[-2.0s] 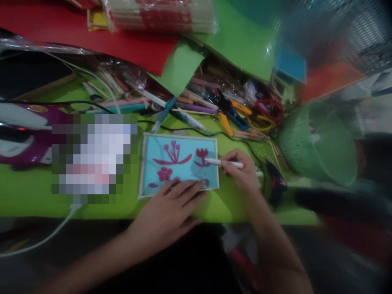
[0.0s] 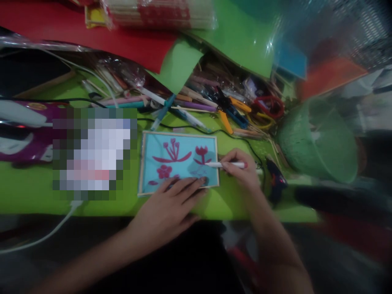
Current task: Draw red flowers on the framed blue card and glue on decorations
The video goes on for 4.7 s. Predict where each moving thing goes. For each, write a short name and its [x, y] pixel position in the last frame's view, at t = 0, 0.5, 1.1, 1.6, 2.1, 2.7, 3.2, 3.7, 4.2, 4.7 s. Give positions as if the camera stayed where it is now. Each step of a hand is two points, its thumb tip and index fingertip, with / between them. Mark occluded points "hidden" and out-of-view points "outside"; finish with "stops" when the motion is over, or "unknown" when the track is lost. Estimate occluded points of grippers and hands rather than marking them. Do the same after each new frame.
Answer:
white marker with red end: [225, 165] [232, 161] [243, 163] [241, 163] [240, 163] [250, 160] [247, 167] [259, 164] [272, 150] [268, 152]
framed blue card with red flowers: [179, 161] [179, 161] [179, 161] [179, 161] [179, 161] [179, 161] [179, 161] [192, 160] [205, 165] [201, 168]
small translucent marker cap: [179, 130] [179, 130] [179, 130] [179, 130] [179, 130] hidden hidden hidden hidden [184, 122]
left hand: [200, 212]/[208, 191] [196, 209]/[207, 191] [166, 215]/[175, 206] [171, 217]/[179, 202] [162, 207]/[171, 196] [168, 150]/[175, 137] [170, 132]/[173, 131] [173, 137]/[177, 136] [194, 132]/[192, 124] [185, 127]/[188, 125]
right hand: [221, 164]/[223, 164] [231, 159]/[233, 159] [242, 161]/[243, 160] [240, 162]/[242, 160] [240, 162]/[242, 160] [248, 159]/[240, 154] [238, 171]/[231, 161] [249, 168]/[246, 157] [251, 161]/[266, 142] [256, 164]/[260, 143]

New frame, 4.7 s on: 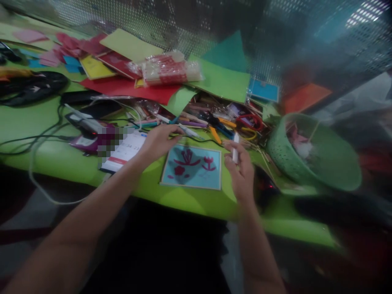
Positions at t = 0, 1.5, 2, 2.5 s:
white marker with red end: [235, 149] [219, 157] [209, 157] [203, 156]
small translucent marker cap: [179, 132] [193, 142] [187, 141] [187, 143]
left hand: [180, 136]/[183, 135] [194, 142]/[193, 143] [187, 140]/[189, 143] [188, 140]/[191, 145]
right hand: [226, 158]/[229, 144] [225, 163]/[219, 155] [218, 162]/[211, 154] [211, 160]/[205, 153]

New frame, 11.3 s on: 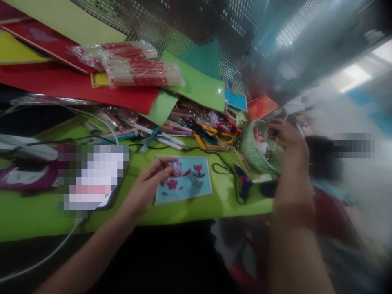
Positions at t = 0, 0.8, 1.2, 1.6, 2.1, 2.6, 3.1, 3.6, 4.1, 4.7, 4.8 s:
left hand: [174, 168]/[176, 160] [172, 167]/[176, 161] [172, 166]/[176, 161] [172, 167]/[175, 160] [172, 166]/[176, 160] [170, 166]/[174, 160] [176, 165]/[177, 158] [192, 145]/[192, 146] [189, 152]/[189, 146] stops
right hand: [267, 126]/[266, 126] [190, 140]/[189, 138] [190, 132]/[190, 139] [201, 122]/[199, 127] [205, 118]/[197, 115] [194, 113]/[187, 108] [200, 154]/[201, 150] [195, 147]/[191, 146] [191, 152]/[188, 149] [192, 153]/[188, 154] [192, 153]/[188, 154]

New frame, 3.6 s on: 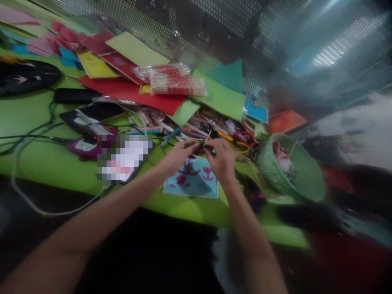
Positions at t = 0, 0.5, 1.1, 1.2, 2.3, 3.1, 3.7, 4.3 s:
left hand: [203, 144]/[204, 146] [200, 150]/[202, 146] [201, 152]/[202, 148] [200, 153]/[202, 148] [199, 153]/[202, 149] [198, 150]/[200, 146] [199, 153]/[199, 147] [202, 154]/[199, 148]
right hand: [206, 147]/[203, 146] [202, 151]/[200, 148] [202, 152]/[199, 152] [202, 152]/[199, 152] [203, 152]/[201, 155] [202, 151]/[206, 148] [200, 150]/[203, 159] [205, 153]/[206, 162]

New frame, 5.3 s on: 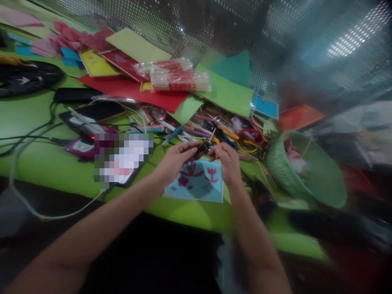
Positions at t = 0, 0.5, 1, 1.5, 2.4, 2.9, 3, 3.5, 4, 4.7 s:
small dark pen-like tool: [203, 149] [201, 148] [206, 152] [205, 152] [206, 151] [205, 151] [205, 151] [190, 169] stops
left hand: [200, 150]/[202, 144] [201, 151]/[201, 143] [205, 156]/[205, 149] [204, 154]/[205, 148] [205, 154]/[205, 148] [205, 156]/[205, 149] [204, 156]/[204, 150] [192, 172]/[197, 168] [186, 175]/[194, 172] [189, 175]/[196, 171]
right hand: [216, 149]/[213, 157] [237, 142]/[234, 144] [203, 155]/[207, 158] [203, 154]/[208, 159] [207, 152]/[209, 161] [203, 154]/[207, 160] [204, 154]/[207, 161] [219, 148]/[220, 158] [215, 149]/[219, 161] [214, 151]/[217, 161]

